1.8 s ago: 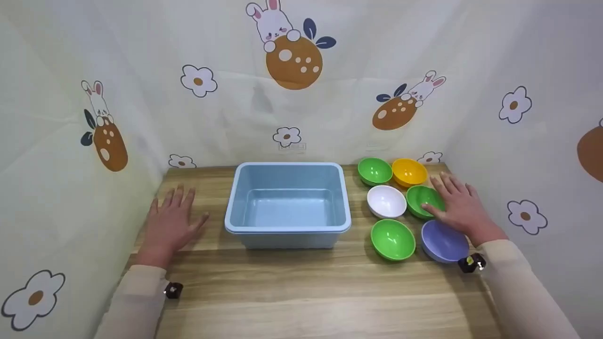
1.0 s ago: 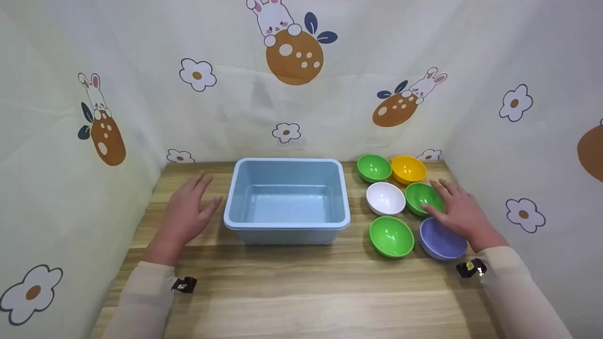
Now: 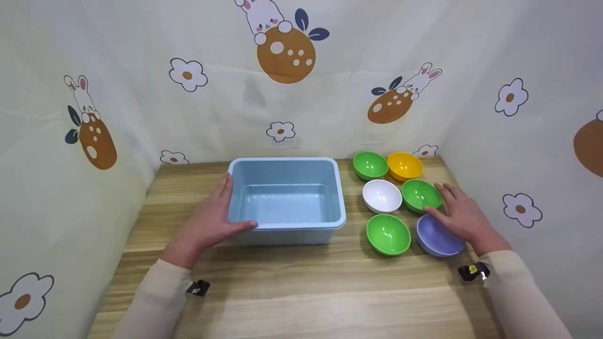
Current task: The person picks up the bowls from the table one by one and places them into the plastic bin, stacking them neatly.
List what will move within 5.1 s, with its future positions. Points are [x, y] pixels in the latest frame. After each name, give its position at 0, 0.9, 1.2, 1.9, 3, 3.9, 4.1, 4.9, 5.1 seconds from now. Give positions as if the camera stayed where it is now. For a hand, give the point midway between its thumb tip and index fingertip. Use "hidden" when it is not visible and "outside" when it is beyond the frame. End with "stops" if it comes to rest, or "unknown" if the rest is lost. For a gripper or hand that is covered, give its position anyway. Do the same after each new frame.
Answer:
purple plastic bowl: [440, 235] [440, 235] [440, 235] [439, 235] [435, 213] [405, 192] [400, 188] [378, 178] [371, 175]
right hand: [426, 198] [428, 223] [428, 226] [429, 238] [427, 215] [397, 194] [391, 190] [369, 181] [363, 178]

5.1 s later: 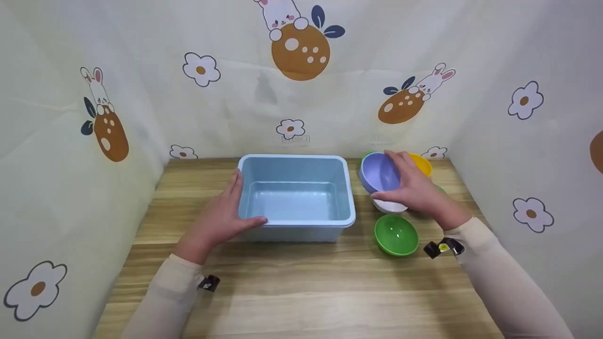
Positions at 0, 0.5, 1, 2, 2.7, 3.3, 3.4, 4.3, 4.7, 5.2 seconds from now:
purple plastic bowl: [382, 174] [363, 167] [344, 162] [311, 163] [290, 163] [279, 166] [277, 167] [269, 183] [265, 190] [265, 195]
right hand: [373, 177] [354, 170] [336, 166] [303, 169] [283, 169] [271, 171] [270, 172] [262, 188] [260, 195] [260, 199]

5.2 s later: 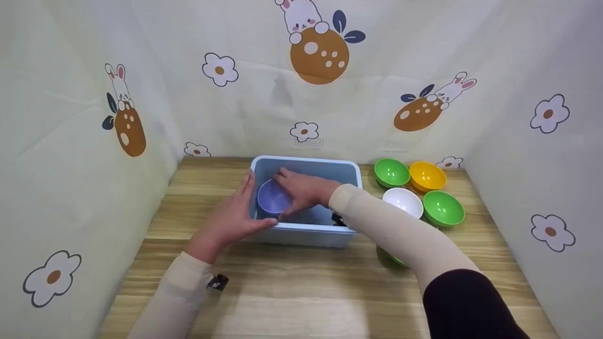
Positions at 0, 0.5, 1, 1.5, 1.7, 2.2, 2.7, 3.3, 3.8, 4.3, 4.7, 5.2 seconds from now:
right hand: [271, 200] [271, 202] [272, 204] [272, 205] [272, 205] [280, 189] [322, 182] [386, 206] [411, 229] [407, 242] [400, 246] [400, 245]

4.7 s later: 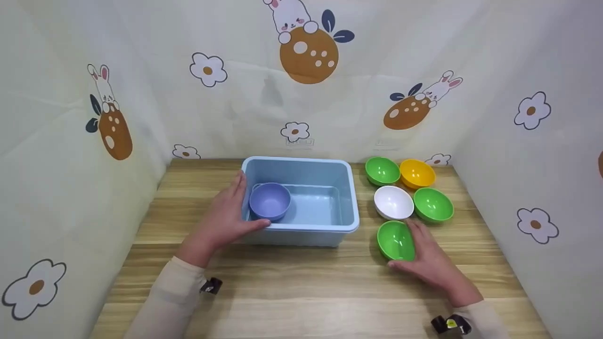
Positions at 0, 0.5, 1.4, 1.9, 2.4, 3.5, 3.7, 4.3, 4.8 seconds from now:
green plastic bowl: [399, 241] [399, 242] [400, 238] [400, 233] [402, 227] [393, 206] [391, 201] [382, 188] [369, 182]
right hand: [392, 243] [392, 243] [392, 239] [393, 235] [394, 228] [386, 206] [384, 202] [372, 189] [358, 183]

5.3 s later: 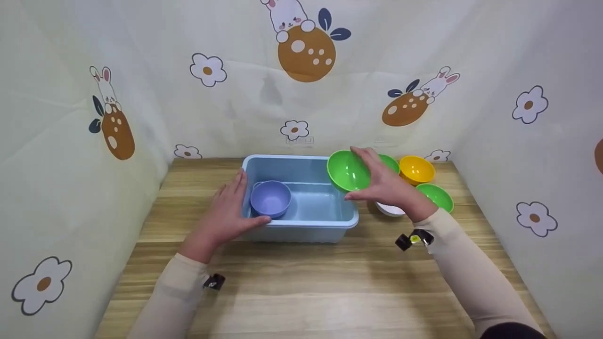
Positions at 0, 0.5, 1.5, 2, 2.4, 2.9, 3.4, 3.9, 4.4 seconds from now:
green plastic bowl: [350, 171] [330, 170] [302, 168] [286, 169] [278, 171] [274, 170] [272, 178] [270, 188] [269, 195]
right hand: [342, 176] [324, 174] [298, 172] [283, 174] [275, 177] [271, 175] [269, 184] [265, 193] [264, 199]

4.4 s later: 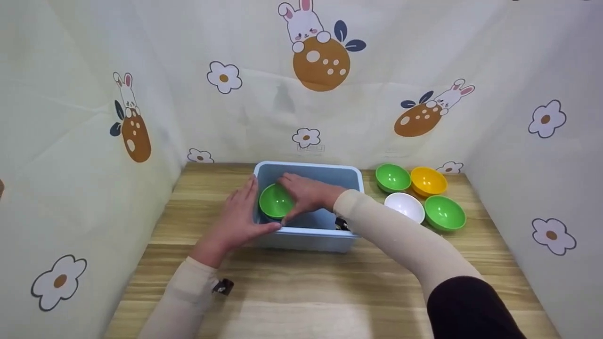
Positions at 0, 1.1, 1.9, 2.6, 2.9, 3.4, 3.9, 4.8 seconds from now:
right hand: [274, 206] [276, 208] [285, 193] [338, 190] [369, 195] [407, 200] [426, 199] [436, 207]

